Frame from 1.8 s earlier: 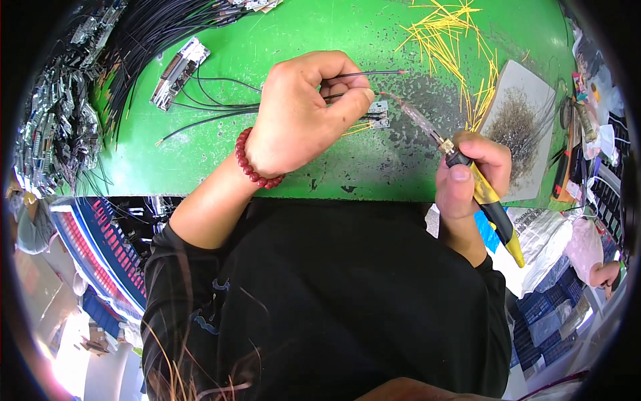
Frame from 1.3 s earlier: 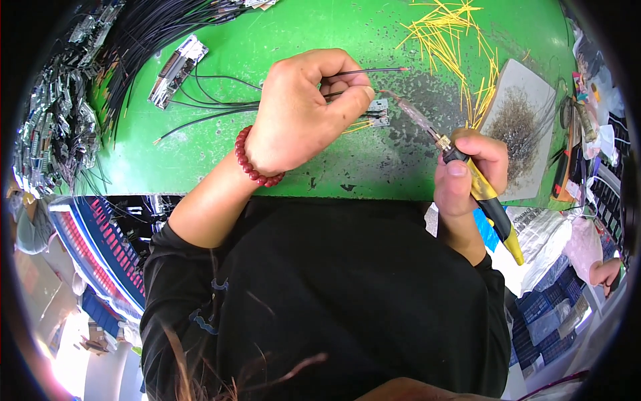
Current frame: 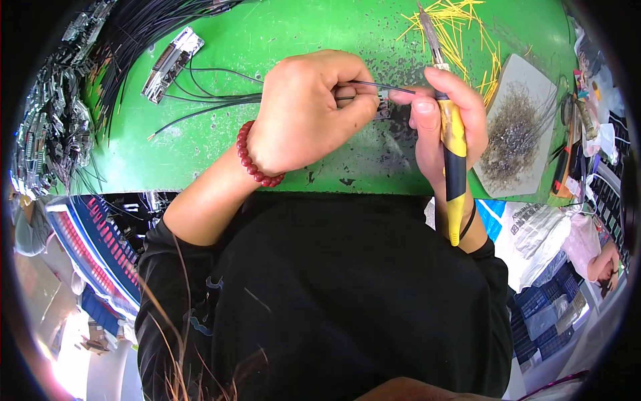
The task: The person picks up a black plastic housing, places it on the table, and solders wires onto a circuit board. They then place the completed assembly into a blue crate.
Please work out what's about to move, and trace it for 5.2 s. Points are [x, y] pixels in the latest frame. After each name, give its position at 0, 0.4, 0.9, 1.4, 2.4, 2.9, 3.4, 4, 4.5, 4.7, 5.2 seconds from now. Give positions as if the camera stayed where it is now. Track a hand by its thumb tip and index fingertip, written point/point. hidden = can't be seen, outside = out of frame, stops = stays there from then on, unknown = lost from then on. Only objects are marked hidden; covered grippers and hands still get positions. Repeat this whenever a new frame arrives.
yellow and black soldering iron: [451, 130] [449, 127] [454, 133] [450, 131] [451, 98] [408, 125] [420, 124] [519, 214] [534, 213] stops
small circuit board with black wires: [382, 104] [382, 105] [382, 105] [382, 104] [384, 105] hidden hidden [385, 93] [375, 92] stops
left hand: [363, 96]/[357, 92] [361, 100]/[357, 96] [360, 93]/[355, 91] [360, 90]/[355, 88] [369, 93]/[365, 86] [354, 97]/[346, 93] [380, 104]/[379, 100] [369, 97]/[372, 96] [361, 97]/[362, 96] stops
right hand: [414, 100]/[423, 74] [408, 93]/[418, 68] [420, 102]/[431, 75] [417, 106]/[430, 79] [399, 82]/[413, 44] [391, 115]/[374, 100] [398, 110]/[401, 82] [522, 195]/[527, 179] [536, 189]/[536, 190] [535, 185]/[535, 185] [536, 191]/[536, 188]

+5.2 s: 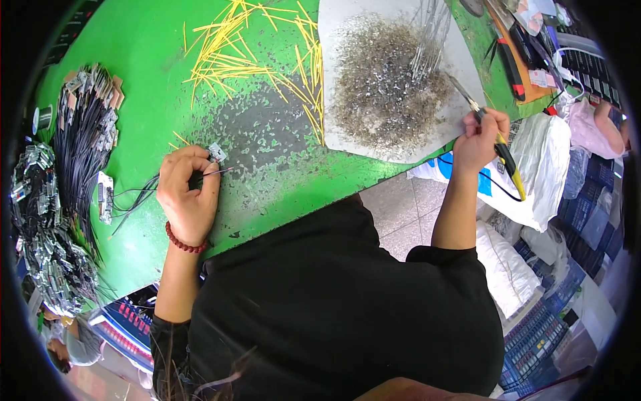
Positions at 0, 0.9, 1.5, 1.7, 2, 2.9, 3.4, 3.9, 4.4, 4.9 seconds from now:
yellow and black soldering iron: [495, 138] [325, 163] [321, 164] [326, 162] [329, 160] [320, 156] [329, 162] [284, 136] [260, 154] [265, 149]
small circuit board with black wires: [216, 153] [223, 150] [222, 149] [222, 148] [223, 149] [227, 145] [227, 145] [225, 147] [224, 147] [221, 150]
left hand: [209, 165]/[204, 167] [219, 163]/[212, 165] [220, 161]/[212, 162] [220, 160]/[213, 160] [219, 160]/[213, 160] [216, 154]/[213, 152] [216, 153]/[214, 151] [217, 154]/[213, 154] [219, 158]/[215, 152] [217, 162]/[212, 162]
right hand: [487, 114]/[485, 111] [295, 163]/[304, 143] [288, 164]/[295, 147] [291, 163]/[299, 145] [297, 158]/[301, 142] [289, 149]/[288, 139] [297, 153]/[303, 138] [242, 132]/[228, 105] [238, 144]/[211, 134] [236, 146]/[214, 128]

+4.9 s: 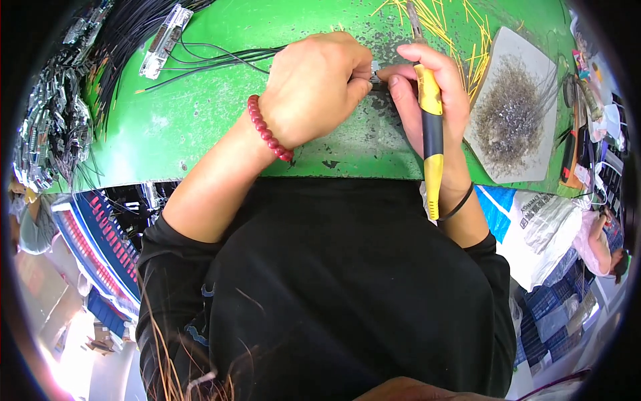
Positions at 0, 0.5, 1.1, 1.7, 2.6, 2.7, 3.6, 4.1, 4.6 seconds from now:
yellow and black soldering iron: [430, 101] [455, 113] [466, 137] [459, 136] [465, 137] [465, 136] [460, 136] [467, 135] [465, 131]
right hand: [390, 80]/[400, 50] [418, 79]/[425, 53] [444, 115]/[451, 106] [429, 117]/[441, 107] [436, 112]/[446, 105] [436, 112]/[446, 105] [431, 116]/[441, 109] [444, 119]/[450, 107] [433, 107]/[443, 100]

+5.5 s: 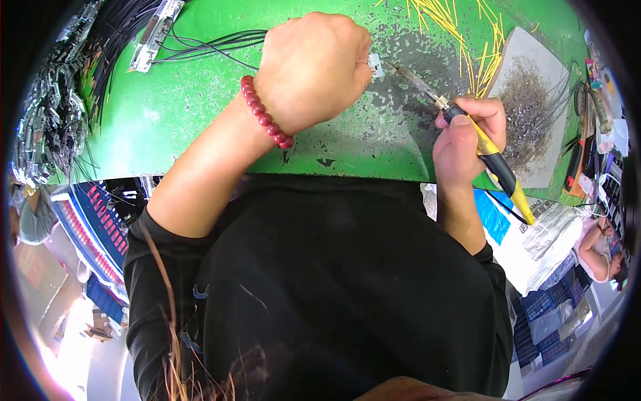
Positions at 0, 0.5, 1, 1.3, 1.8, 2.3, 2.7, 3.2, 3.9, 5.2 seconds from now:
yellow and black soldering iron: [477, 137] [464, 133] [467, 107] [462, 108] [549, 183] [528, 90] [527, 104] [514, 1] [475, 122] [457, 128]
small circuit board with black wires: [375, 66] [372, 80] [387, 83] stops
black plastic housing: hidden hidden hidden hidden outside [391, 57] [415, 97] outside [343, 7] [343, 7]
left hand: [355, 64]/[346, 63] [358, 84]/[351, 83] unknown
right hand: [455, 115]/[464, 104] [429, 106]/[448, 82] [444, 77]/[446, 55] [435, 81]/[436, 63] [543, 110]/[559, 107] [504, 58]/[526, 42] [495, 65]/[514, 44] unknown

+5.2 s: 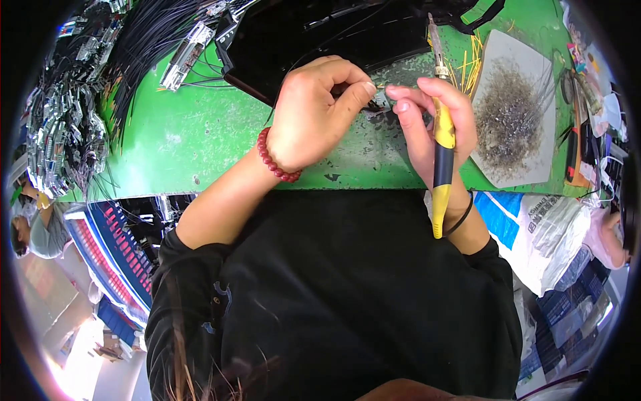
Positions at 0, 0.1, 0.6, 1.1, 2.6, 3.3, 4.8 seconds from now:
yellow and black soldering iron: [444, 128] [448, 125] [444, 125] [436, 116] [413, 125] [550, 195] [465, 166]
left hand: [370, 88]/[363, 89] [370, 89]/[363, 90] [370, 91]/[362, 91] [371, 98]/[367, 97] [372, 100]/[372, 97] stops
right hand: [400, 102]/[419, 79] [401, 100]/[423, 74] [401, 104]/[419, 82] [387, 97]/[408, 66] [386, 114]/[391, 84] [560, 187]/[546, 144] [441, 148]/[448, 137]

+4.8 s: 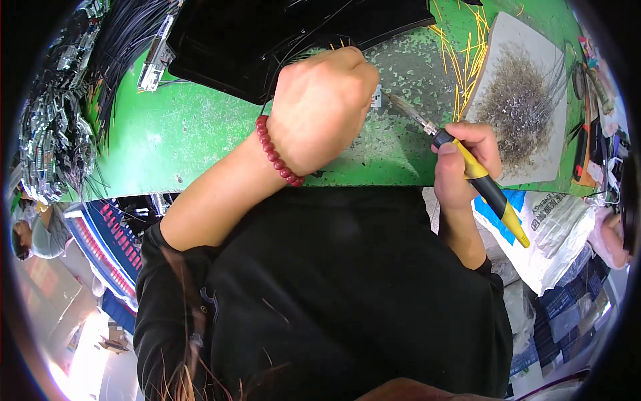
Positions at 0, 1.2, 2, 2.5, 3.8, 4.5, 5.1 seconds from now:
yellow and black soldering iron: [467, 163] [465, 163] [461, 157] [466, 167] [459, 166] [463, 166] [444, 140]
small circuit board with black wires: [376, 97] [378, 97] [379, 98] [379, 99] [378, 95] [377, 94] [396, 106]
left hand: [360, 88]/[361, 86] [361, 86]/[362, 86] [365, 85]/[363, 84] [365, 84]/[363, 85] [365, 80]/[362, 84] [364, 84]/[363, 83] [380, 106]/[383, 93]
right hand: [440, 143]/[448, 129] [442, 144]/[450, 130] [432, 135]/[442, 125] [443, 149]/[454, 134] [430, 145]/[442, 133] [431, 147]/[446, 130] [408, 103]/[426, 82]

